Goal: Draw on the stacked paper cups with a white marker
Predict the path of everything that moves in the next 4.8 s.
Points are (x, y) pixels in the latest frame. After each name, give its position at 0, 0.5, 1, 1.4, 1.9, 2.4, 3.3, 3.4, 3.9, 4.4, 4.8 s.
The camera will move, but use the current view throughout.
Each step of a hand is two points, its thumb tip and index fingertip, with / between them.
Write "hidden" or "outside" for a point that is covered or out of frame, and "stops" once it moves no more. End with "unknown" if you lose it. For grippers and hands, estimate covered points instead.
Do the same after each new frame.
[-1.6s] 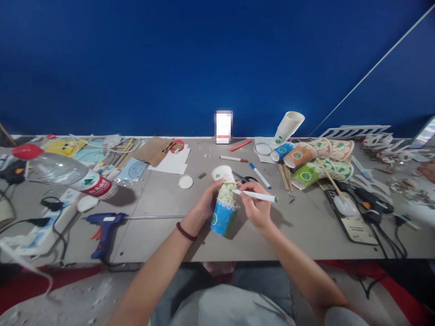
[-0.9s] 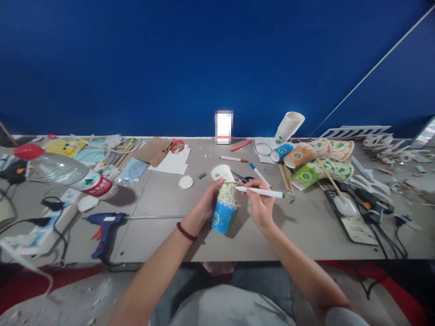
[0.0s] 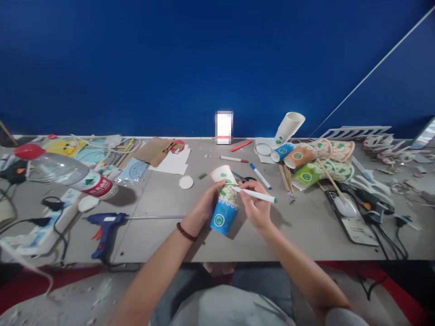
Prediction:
stacked patterned paper cups: (227, 202) (227, 202) (227, 202) (227, 202) (227, 202) (227, 201) (226, 200) (226, 197) (225, 188) (222, 189) (222, 194)
white marker with green end: (256, 194) (254, 193) (255, 193) (256, 192) (256, 193) (258, 191) (260, 192) (262, 192) (264, 190) (262, 190) (274, 187)
left hand: (227, 181)/(233, 182) (227, 181)/(229, 181) (227, 181)/(232, 181) (227, 181)/(231, 181) (228, 181)/(232, 180) (227, 181)/(232, 181) (225, 179)/(231, 181) (221, 176)/(226, 179) (216, 175)/(221, 174) (215, 171)/(221, 176) (215, 174)/(228, 177)
right hand: (242, 190)/(241, 190) (241, 190)/(240, 189) (242, 191)/(240, 193) (244, 189)/(242, 189) (243, 190)/(241, 191) (244, 189)/(243, 190) (247, 187)/(245, 188) (249, 187)/(248, 187) (251, 185)/(250, 184) (251, 185)/(250, 183) (260, 182)/(258, 181)

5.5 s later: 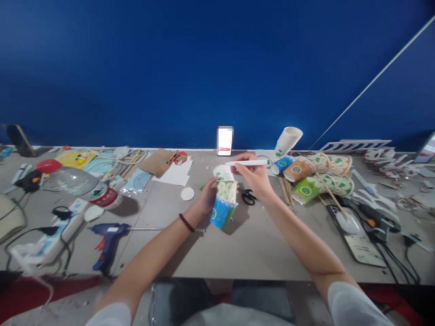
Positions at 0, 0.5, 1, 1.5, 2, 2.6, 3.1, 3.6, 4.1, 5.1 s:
white marker with green end: (247, 163) (242, 173) (241, 176) (240, 177) (241, 176) (241, 175) (242, 176) (243, 175) stops
right hand: (235, 164)/(237, 163) (233, 178)/(233, 177) (232, 182)/(232, 181) (232, 183)/(231, 182) (231, 182)/(229, 180) (232, 180)/(232, 179) (232, 179)/(234, 179) (233, 179)/(235, 178) (235, 179)/(237, 179) (236, 180)/(238, 181)

